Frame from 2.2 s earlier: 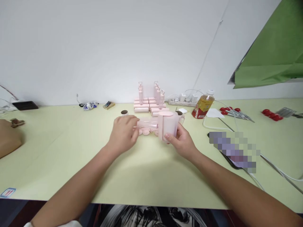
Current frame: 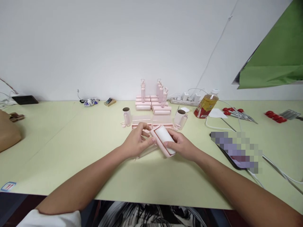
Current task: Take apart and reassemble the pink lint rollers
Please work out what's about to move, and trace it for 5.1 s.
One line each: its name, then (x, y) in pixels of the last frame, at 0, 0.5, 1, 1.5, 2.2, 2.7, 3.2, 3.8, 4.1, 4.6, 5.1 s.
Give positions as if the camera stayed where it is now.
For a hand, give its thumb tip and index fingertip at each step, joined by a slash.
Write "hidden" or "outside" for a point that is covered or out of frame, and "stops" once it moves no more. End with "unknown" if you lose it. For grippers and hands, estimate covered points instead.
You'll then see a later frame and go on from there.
white adhesive roll: (165, 138) (160, 142) (158, 140) (170, 129) (163, 138) (162, 135) (156, 137) (158, 136) (161, 129) (151, 132) (152, 136)
pink roller frame: (160, 144) (159, 154) (151, 151) (141, 155) stops
clear handle tube: (146, 151) (152, 173) (143, 168) (128, 153) stops
pink heart-shaped handle cap: hidden (146, 196) (134, 185) (131, 191) (131, 191) (131, 191) (131, 191) (131, 191) (131, 191) (131, 191) hidden
round pink end cap: hidden hidden hidden hidden hidden hidden (143, 128) (143, 125) (148, 133) (160, 141) (164, 137)
round pink end cap: hidden hidden hidden hidden hidden (168, 145) (166, 148) (163, 150) (164, 150) (166, 150) (171, 149)
left hand: (156, 140)/(152, 130) (152, 145)/(147, 137) (151, 140)/(143, 133) (141, 146)/(139, 142) (149, 141)/(154, 133) (147, 132)/(154, 127) (144, 126)/(149, 126) (144, 125)/(144, 124) (151, 134)/(145, 133) (162, 141)/(153, 146) (149, 125)/(144, 133)
right hand: (163, 143)/(157, 131) (160, 148)/(152, 140) (157, 145)/(153, 133) (168, 134)/(169, 123) (162, 144)/(159, 134) (168, 136)/(162, 129) (169, 142)/(158, 130) (170, 141)/(160, 133) (171, 136)/(164, 127) (161, 144)/(155, 138) (162, 138)/(158, 137)

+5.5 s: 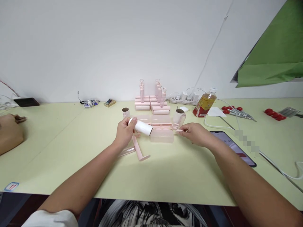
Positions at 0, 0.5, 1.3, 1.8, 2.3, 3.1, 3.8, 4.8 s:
white adhesive roll: (141, 127) (142, 129) (142, 131) (157, 129) (183, 128) (180, 131) stops
pink roller frame: (138, 149) (138, 149) (138, 149) (138, 149) (139, 152) (161, 150) (164, 139) (159, 142)
clear handle tube: (127, 151) (127, 151) (127, 151) (126, 152) (124, 152) (148, 147) (144, 130) (152, 147)
round pink end cap: (178, 131) (176, 139) (160, 148) (146, 152) stops
left hand: (136, 118)/(134, 125) (139, 120)/(135, 127) (138, 121)/(135, 128) (149, 124)/(143, 134) (140, 140)/(132, 142) (153, 153)/(149, 147) (148, 134)/(142, 134) (148, 150)/(147, 152)
right hand: (177, 131)/(182, 137) (179, 143)/(176, 143) (172, 148)/(166, 151) (160, 143)/(164, 130) (182, 127)/(181, 118) (160, 144)/(152, 142) (169, 139)/(169, 141) (164, 151)/(163, 154)

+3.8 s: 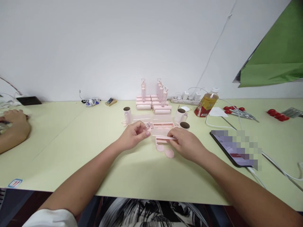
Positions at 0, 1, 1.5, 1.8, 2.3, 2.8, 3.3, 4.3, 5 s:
translucent roller cover: (161, 133) (161, 133) (160, 133) (154, 134) (151, 135) (150, 134) (152, 133) stops
pink roller frame: (166, 138) (160, 141) (157, 141) (152, 142) (147, 144) (147, 142) (149, 140) (153, 141) (154, 139)
clear handle tube: (146, 129) (154, 146) (152, 147) (149, 147) (139, 129) (136, 126) (144, 133) (149, 143) (146, 137)
round pink end cap: (169, 153) (166, 150) (164, 148) (160, 148) (155, 150) stops
left hand: (150, 133)/(144, 133) (149, 150)/(149, 152) (147, 151)/(145, 151) (143, 151)/(140, 150) (134, 136)/(130, 134) (137, 130)/(131, 131) (144, 140)/(136, 138) (146, 149)/(142, 144) (145, 139)/(139, 140)
right hand: (170, 138)/(170, 141) (165, 150)/(164, 153) (170, 151)/(160, 140) (164, 149)/(156, 142) (161, 152)/(153, 145) (159, 152)/(152, 143) (158, 148)/(153, 138) (161, 148)/(163, 146) (161, 147)/(159, 135)

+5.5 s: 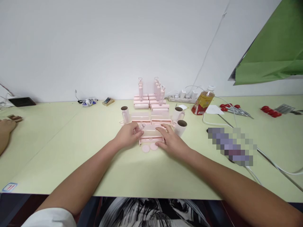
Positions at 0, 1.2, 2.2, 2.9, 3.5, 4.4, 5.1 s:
clear handle tube: (141, 127) (198, 133) (183, 127) (172, 133) (174, 127) stops
pink heart-shaped handle cap: hidden (131, 126) (139, 129) (145, 131) (178, 155) (181, 148) (178, 146)
left hand: (142, 131)/(136, 134) (142, 126)/(128, 132) (146, 129)/(141, 130) (148, 133)/(149, 133) (152, 144)/(145, 143) (148, 144)/(144, 146) (151, 146)/(148, 148)
right hand: (157, 141)/(155, 129) (183, 132)/(183, 122) (174, 128)/(178, 132) (171, 133)/(171, 124) (183, 157)/(183, 156) (185, 149)/(186, 151) (182, 133)/(188, 136)

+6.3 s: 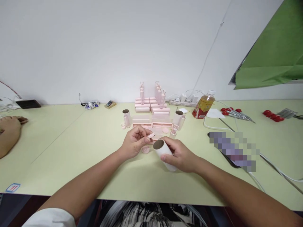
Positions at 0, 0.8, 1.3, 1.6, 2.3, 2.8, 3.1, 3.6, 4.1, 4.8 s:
white adhesive roll: (164, 154) (165, 152) (165, 152) (164, 154) (168, 148) (174, 145) (174, 142) (167, 136) (166, 137) (168, 134)
round pink end cap: (145, 149) (145, 149) (145, 149) (145, 149) (145, 149) (151, 151) (154, 139) (148, 132) (150, 136) (153, 129)
round pink end cap: (151, 136) (155, 143) (155, 143) (157, 141) (163, 134) (174, 129) (179, 125) hidden hidden hidden
left hand: (151, 139)/(144, 138) (155, 150)/(158, 141) (157, 153)/(159, 142) (157, 157)/(160, 136) (146, 142)/(155, 136) (150, 153)/(148, 157) (154, 142)/(152, 140) (149, 134)/(143, 137) (152, 142)/(147, 138) (148, 139)/(142, 123)
right hand: (159, 157)/(156, 149) (158, 155)/(155, 147) (158, 156)/(154, 147) (159, 153)/(154, 147) (163, 144)/(159, 137) (172, 138)/(171, 128) (174, 135)/(175, 123) (169, 140)/(174, 133) (169, 140)/(173, 133) (170, 135)/(168, 131)

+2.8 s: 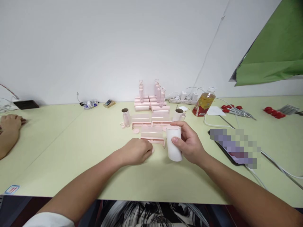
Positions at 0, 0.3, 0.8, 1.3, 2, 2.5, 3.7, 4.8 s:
white adhesive roll: (174, 144) (174, 140) (166, 135) (166, 136) (167, 133) (154, 137) (142, 138) (145, 139)
pink roller frame: (153, 139) (153, 139) (153, 139) (153, 139) (153, 139) hidden (153, 149) (154, 135)
round pink end cap: (151, 150) (153, 138) (147, 131) (149, 135) (152, 128) hidden hidden hidden
round pink end cap: (173, 127) (179, 124) hidden hidden hidden hidden hidden hidden
left hand: (150, 152)/(148, 157) (153, 141)/(152, 140) (149, 134)/(142, 136) (152, 141)/(146, 137) (148, 138)/(141, 123) (158, 142)/(149, 125) (144, 140)/(144, 120) (150, 143)/(141, 123)
right hand: (171, 137)/(171, 126) (174, 134)/(174, 121) (169, 139)/(174, 131) (169, 139)/(173, 131) (170, 134)/(168, 130) (153, 156)/(155, 129) (159, 159)/(159, 157) (157, 152)/(152, 151)

